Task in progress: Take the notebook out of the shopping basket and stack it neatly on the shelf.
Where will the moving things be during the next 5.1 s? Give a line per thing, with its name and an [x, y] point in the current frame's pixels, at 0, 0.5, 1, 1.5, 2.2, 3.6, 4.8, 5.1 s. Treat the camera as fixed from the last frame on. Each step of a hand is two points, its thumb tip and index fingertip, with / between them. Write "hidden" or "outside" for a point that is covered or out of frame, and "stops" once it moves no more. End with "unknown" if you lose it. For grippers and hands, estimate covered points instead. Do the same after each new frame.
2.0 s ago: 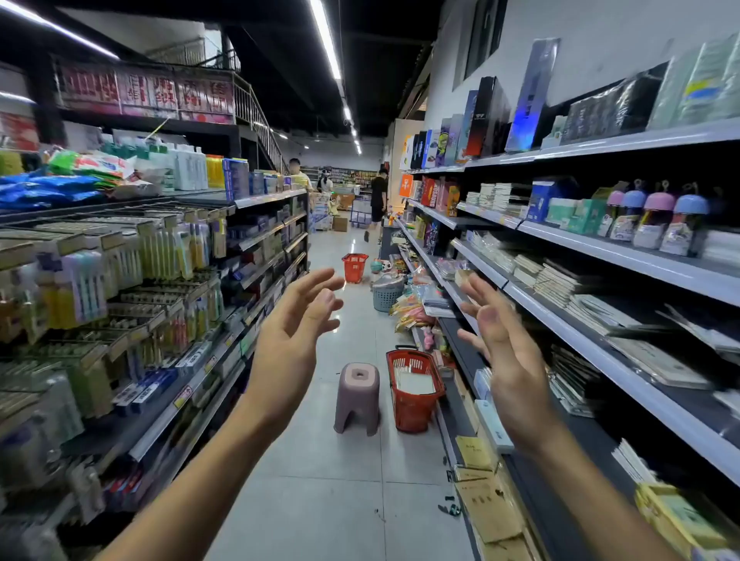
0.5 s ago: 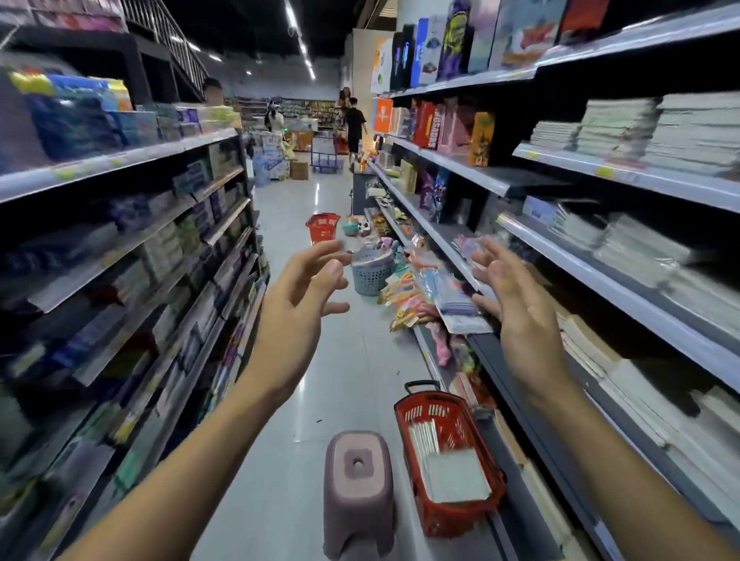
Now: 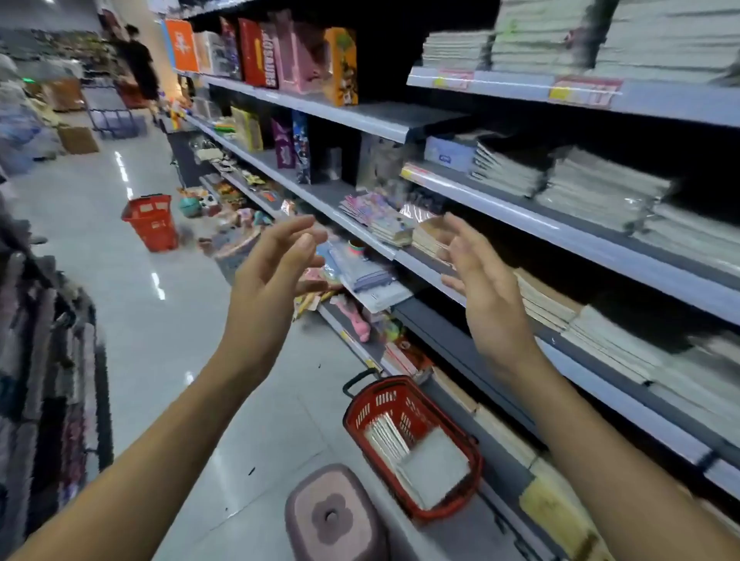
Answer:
white spiral notebook: [434, 467] [434, 467] [434, 467] [434, 467] [433, 467] [463, 404] [535, 387] [535, 386]
left hand: [309, 238]/[319, 223] [429, 266]/[437, 263] [457, 311]/[460, 312] [430, 389]/[435, 388] [417, 447]/[421, 444] [432, 395]/[447, 388] [514, 389]/[516, 375] [507, 382]/[511, 368]
right hand: [456, 235]/[443, 208] [518, 299]/[522, 290] [519, 348]/[522, 348] [457, 425]/[462, 429] [435, 472]/[434, 480] [462, 422]/[468, 422] [540, 409]/[551, 413] [537, 406]/[549, 410]

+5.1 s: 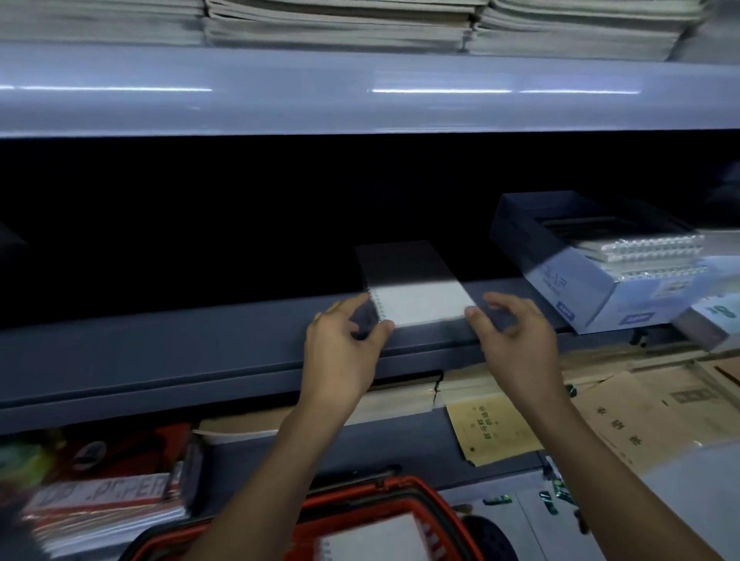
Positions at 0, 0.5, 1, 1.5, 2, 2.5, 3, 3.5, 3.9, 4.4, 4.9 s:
white spiral notebook: [373, 545] [373, 545] outside outside [413, 426] [435, 345] [407, 281] [410, 277] stops
left hand: [390, 314]/[364, 283] [332, 558]/[329, 544] outside outside [351, 550]/[338, 456] [385, 421]/[373, 358] [387, 309]/[368, 283] [392, 307]/[374, 283] [369, 331]/[360, 309] outside outside
right hand: [472, 304]/[482, 293] outside outside outside [518, 520]/[510, 485] [523, 397]/[517, 377] [470, 292]/[472, 291] [471, 300]/[472, 296] [470, 315]/[471, 304] outside outside

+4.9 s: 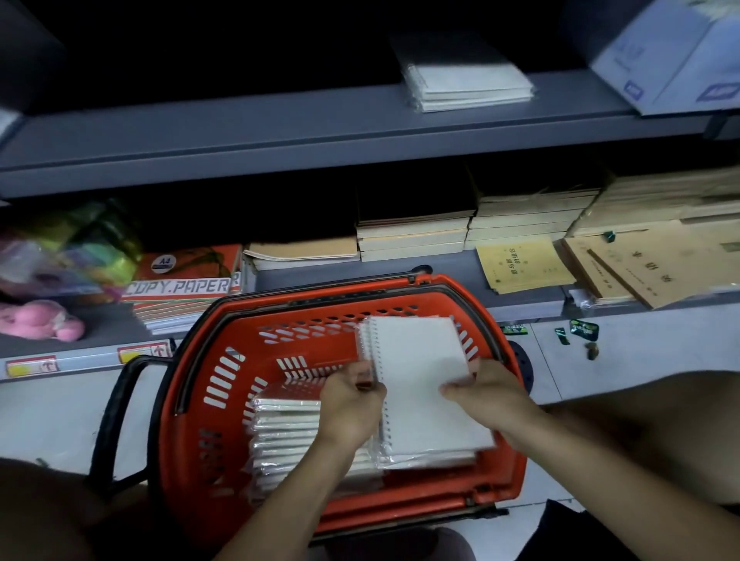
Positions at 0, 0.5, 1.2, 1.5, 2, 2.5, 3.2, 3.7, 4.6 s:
white spiral notebook: [428, 384] [446, 305] [477, 182] [486, 103] [460, 85] [455, 55] [459, 49] stops
white spiral notebook: hidden [417, 314] [417, 314] [417, 314] [417, 314] [417, 314] [417, 314] [421, 384] [432, 229]
left hand: [379, 387]/[385, 369] [366, 344]/[375, 277] [425, 207]/[403, 151] [445, 96]/[424, 41] [462, 94]/[419, 59] [454, 58]/[407, 37] [380, 189]/[359, 178] [376, 380]/[370, 354] [374, 289]/[364, 228]
right hand: [441, 388]/[449, 396] [497, 317]/[486, 262] [551, 220]/[551, 169] [560, 122]/[551, 86] [530, 96]/[540, 83] [519, 74]/[527, 63] [486, 187]/[488, 186] [432, 364]/[437, 362] [505, 256]/[497, 235]

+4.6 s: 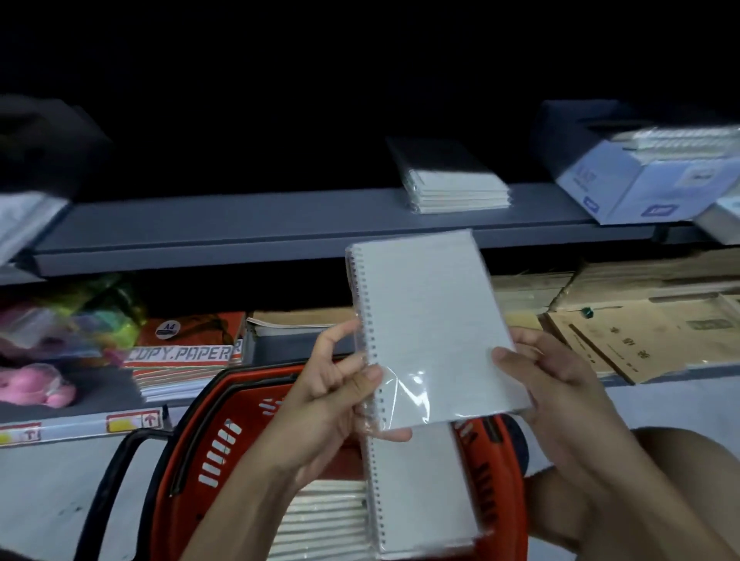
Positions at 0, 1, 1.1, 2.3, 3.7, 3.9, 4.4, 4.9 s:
white spiral notebook: [435, 329] [473, 163] [466, 166] [445, 154] stops
white spiral notebook: [423, 486] [423, 486] [423, 486] [423, 486] [399, 451] [398, 417] [385, 269] [417, 210]
left hand: [383, 376]/[374, 318] [429, 194]/[424, 172] [421, 181]/[424, 167] [413, 183]/[400, 174] [369, 465]/[357, 412] [355, 420]/[350, 364] [319, 291]/[325, 255] [355, 236]/[351, 202]
right hand: [496, 348]/[488, 329] [524, 187]/[513, 169] [509, 177]/[504, 174] [500, 184]/[513, 178] [440, 446]/[429, 431] [453, 433]/[439, 371] [445, 317]/[441, 259] [480, 247]/[474, 216]

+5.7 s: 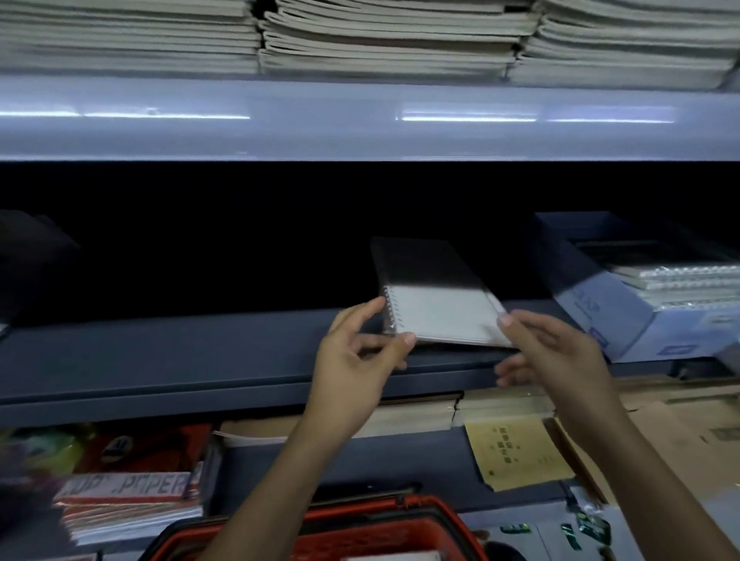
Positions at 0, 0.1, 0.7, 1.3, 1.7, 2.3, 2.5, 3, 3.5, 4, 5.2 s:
white spiral notebook: [438, 294] [440, 294] [438, 270] [438, 270] [438, 270] [438, 270] [438, 270] [438, 270] [438, 270] hidden hidden
white spiral notebook: outside outside outside outside outside outside outside [406, 471] [434, 435] [443, 300] [429, 265]
left hand: [407, 334]/[383, 296] [406, 340]/[388, 302] [409, 316]/[390, 287] [360, 554]/[346, 513] outside outside outside outside/[322, 498] [351, 542]/[350, 453] [402, 326]/[391, 297] [397, 309]/[378, 286]
right hand: [503, 320]/[504, 311] [497, 345]/[506, 324] [497, 309]/[518, 290] [451, 537]/[442, 532] outside outside outside outside/[463, 522] [517, 534]/[495, 468] [498, 331]/[479, 316] [490, 305]/[509, 285]

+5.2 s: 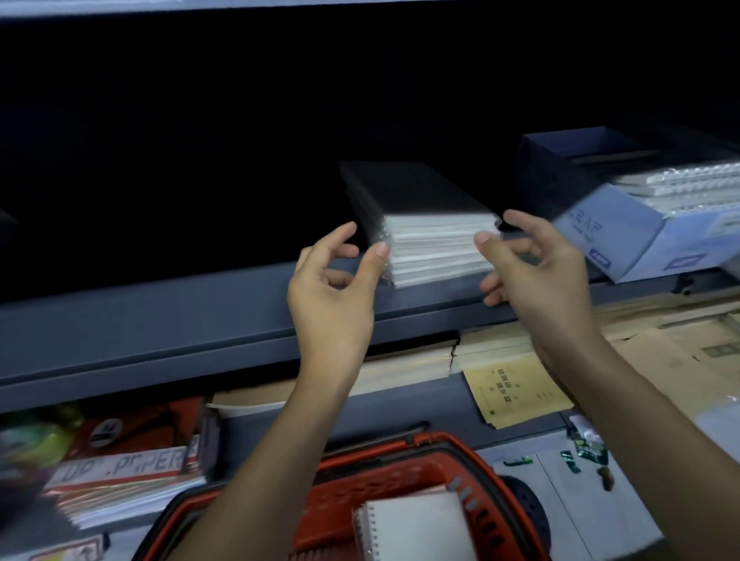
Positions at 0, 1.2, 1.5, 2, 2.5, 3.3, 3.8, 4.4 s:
white spiral notebook: [417, 531] outside outside [396, 514] [455, 397] [428, 201] [419, 178] [418, 202]
left hand: [379, 242]/[356, 220] outside outside/[372, 559] [315, 528]/[309, 430] [375, 472]/[347, 367] [390, 225]/[374, 201] [404, 203]/[400, 206] [366, 323]/[347, 293]
right hand: [484, 228]/[504, 207] outside [485, 557]/[457, 535] [528, 513]/[509, 436] [563, 487]/[552, 373] [496, 239]/[496, 232] [486, 210]/[496, 202] [453, 337]/[457, 308]

